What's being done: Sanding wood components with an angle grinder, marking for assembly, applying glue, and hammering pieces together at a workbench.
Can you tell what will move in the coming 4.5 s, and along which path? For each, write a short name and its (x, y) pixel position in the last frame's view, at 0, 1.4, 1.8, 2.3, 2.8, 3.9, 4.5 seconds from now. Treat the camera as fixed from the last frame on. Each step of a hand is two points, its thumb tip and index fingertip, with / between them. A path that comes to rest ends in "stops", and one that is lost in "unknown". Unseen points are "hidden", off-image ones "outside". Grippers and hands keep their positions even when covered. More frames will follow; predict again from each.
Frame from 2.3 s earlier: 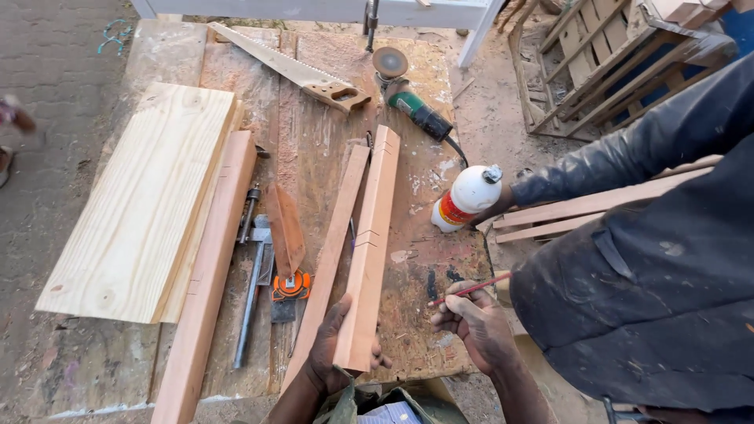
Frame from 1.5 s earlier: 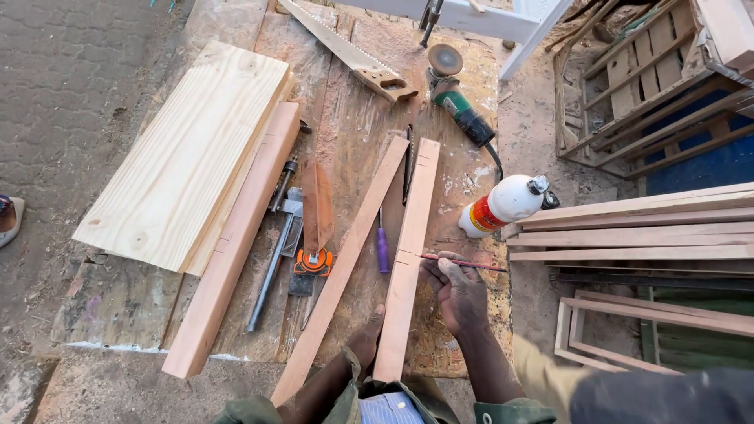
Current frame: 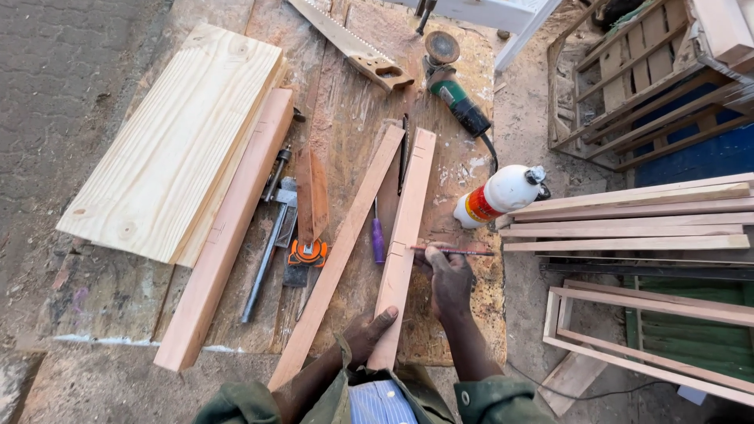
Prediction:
pinkish wooden batten with pencil marks: (403, 247) (372, 288) (381, 276) (331, 230) (304, 301) (308, 298) (302, 301)
red pencil: (452, 250) (445, 208) (455, 214) (481, 263) (287, 271) (268, 267) (396, 269)
left hand: (394, 310)/(396, 324) (342, 358)/(365, 352) (356, 362)/(360, 354) (206, 340)/(195, 296) (172, 352)/(159, 298) (196, 336)/(178, 297) (193, 331)/(185, 290)
right hand: (429, 250)/(426, 247) (428, 201)/(430, 200) (431, 207)/(433, 205) (453, 264)/(449, 260) (275, 295)/(270, 290) (261, 293)/(254, 289) (391, 291)/(394, 293)

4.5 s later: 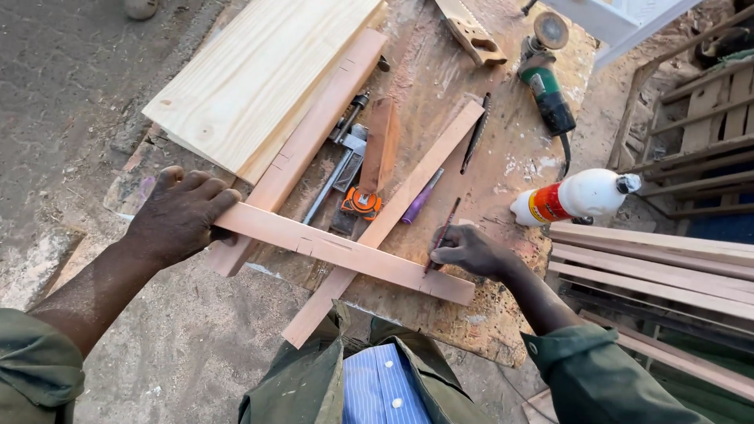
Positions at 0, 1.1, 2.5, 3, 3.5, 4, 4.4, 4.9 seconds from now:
pinkish wooden batten with pencil marks: (330, 249) (368, 194) (427, 144) stops
pinkish wooden batten with pencil marks: (304, 147) (304, 147) (351, 171) (349, 174) (359, 173) (365, 173) (338, 152) (293, 113)
red pencil: (443, 236) (538, 246) (410, 170) (406, 178) (397, 60) (396, 54) (457, 111) (534, 55)
left hand: (233, 240)/(236, 199) (303, 284)/(289, 252) (377, 255)/(350, 242) (377, 253)/(349, 244) unknown
right hand: (432, 255)/(435, 258) (513, 259)/(509, 250) (383, 174)/(378, 173) (379, 177)/(372, 180) (375, 66)/(374, 64) (376, 62)/(375, 60) (434, 108)/(432, 104) (519, 68)/(515, 52)

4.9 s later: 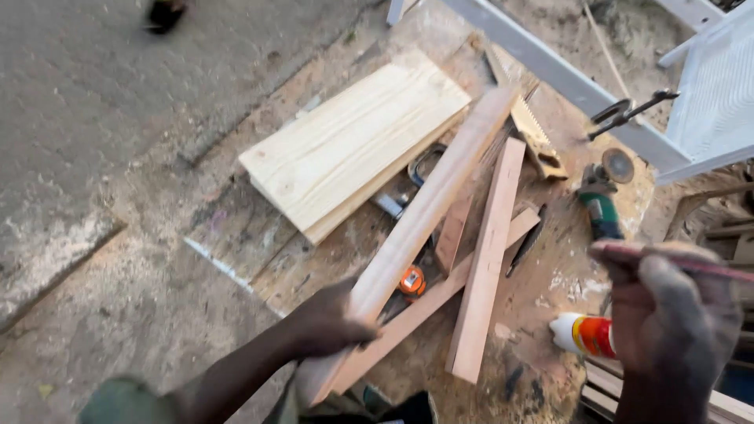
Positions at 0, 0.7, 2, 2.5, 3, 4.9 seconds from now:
pinkish wooden batten with pencil marks: (412, 230) (328, 345) (335, 351) (334, 347) (336, 350) (447, 378)
red pencil: (672, 261) (408, 276) (421, 383) (451, 396) hidden (278, 269)
left hand: (380, 335)/(381, 289) (277, 294)/(286, 290) (278, 295)/(293, 284) (286, 300)/(301, 282) (288, 312)/(297, 281) (375, 411)/(379, 395)
right hand: (651, 265)/(652, 252) (365, 312)/(363, 309) (404, 393)/(404, 401) (435, 421)/outside (389, 354)/(390, 353) (529, 414)/(518, 402)

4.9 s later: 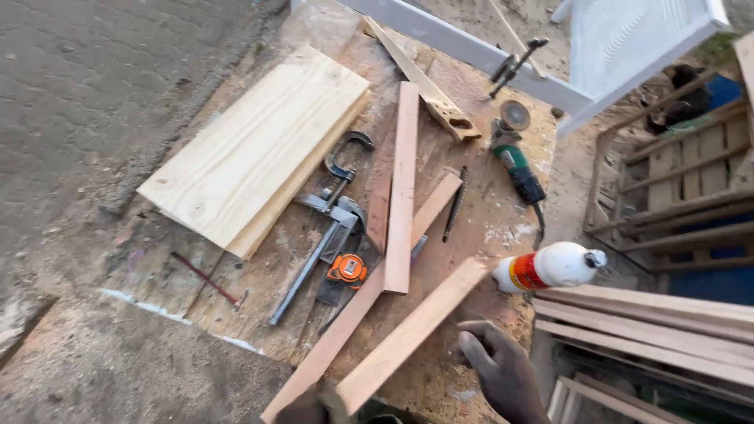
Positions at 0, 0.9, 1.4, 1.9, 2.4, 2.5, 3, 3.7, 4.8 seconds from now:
pinkish wooden batten with pencil marks: (409, 336) (469, 302) stops
steel claw hammer: (306, 270) (327, 251) (354, 271) (429, 236) (547, 374) (561, 401) outside outside (598, 341)
purple-handled chisel: (419, 246) (419, 246) (419, 246) (426, 251) (431, 256) (434, 253) (474, 294) (531, 281) (487, 279)
left hand: (347, 387)/(349, 372) (320, 276)/(306, 271) (366, 287)/(360, 305) (436, 354)/(429, 346) (412, 281)/(419, 267) (423, 273)/(424, 262) (479, 298)/(465, 293) (542, 296)/(531, 291) (511, 291)/(490, 298)
right hand: (465, 336)/(456, 330) (415, 371)/(409, 364) (361, 261)/(367, 287) (419, 265)/(418, 266) (535, 392)/(556, 413) (547, 419)/outside outside outside (610, 332)/(570, 351)

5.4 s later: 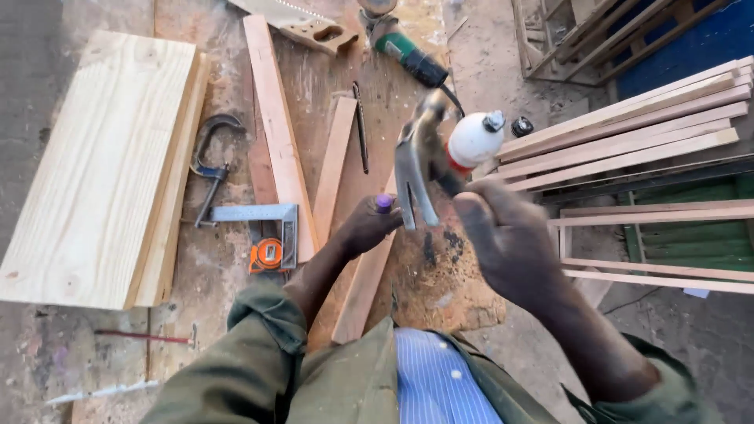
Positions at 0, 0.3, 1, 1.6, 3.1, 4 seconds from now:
pinkish wooden batten with pencil marks: (372, 253) (372, 253) (372, 253) (390, 226) (373, 243) (373, 243)
steel claw hammer: (459, 188) (433, 234) (488, 269) (498, 283) hidden (552, 138)
purple-handled chisel: (383, 206) (381, 221) (375, 261) (375, 261) (464, 120) (465, 98)
white glue bottle with red label: (471, 144) (471, 144) (471, 144) (471, 144) (485, 154) (487, 108)
left hand: (413, 220)/(404, 228) (419, 221)/(410, 223) (401, 260)/(386, 281) (392, 270)/(374, 235) (474, 138)/(464, 133) (495, 113)/(483, 99)
right hand: (466, 205)/(458, 215) (445, 240)/(446, 251) (488, 271)/(488, 305) (498, 286)/(494, 319) unknown

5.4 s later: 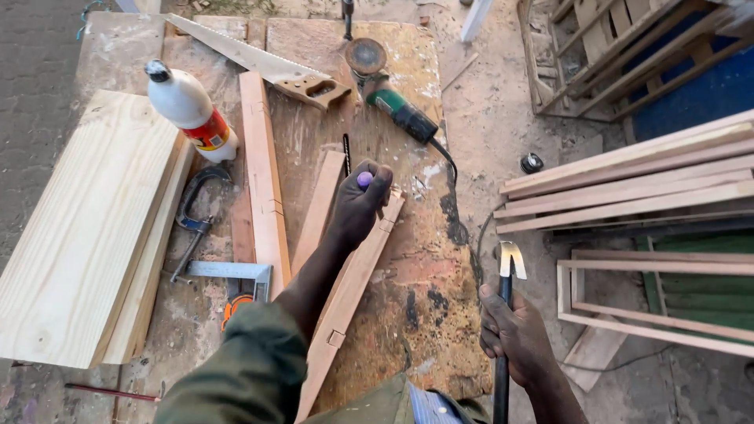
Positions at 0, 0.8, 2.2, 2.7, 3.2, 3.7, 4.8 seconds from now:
pinkish wooden batten with pencil marks: (348, 300) (348, 300) (348, 300) (348, 300) (361, 319) (379, 319) (389, 264)
steel claw hammer: (504, 324) (522, 366) (445, 235) (498, 296) (530, 350) (503, 326) (534, 318)
purple-handled chisel: (366, 184) (370, 196) (384, 177) (460, 284) (483, 335) (462, 323) (427, 250)
left hand: (387, 171)/(379, 190) (382, 204)/(381, 201) (396, 192)/(388, 185) (461, 297)/(454, 277) (378, 310)/(370, 275) (450, 339)/(447, 321) (433, 254)/(405, 248)
right hand: (483, 289)/(491, 307) (498, 332)/(507, 352) (434, 212)/(429, 229) (468, 270)/(470, 282) (502, 316)/(503, 328) (467, 315)/(476, 314) (505, 291)/(508, 295)

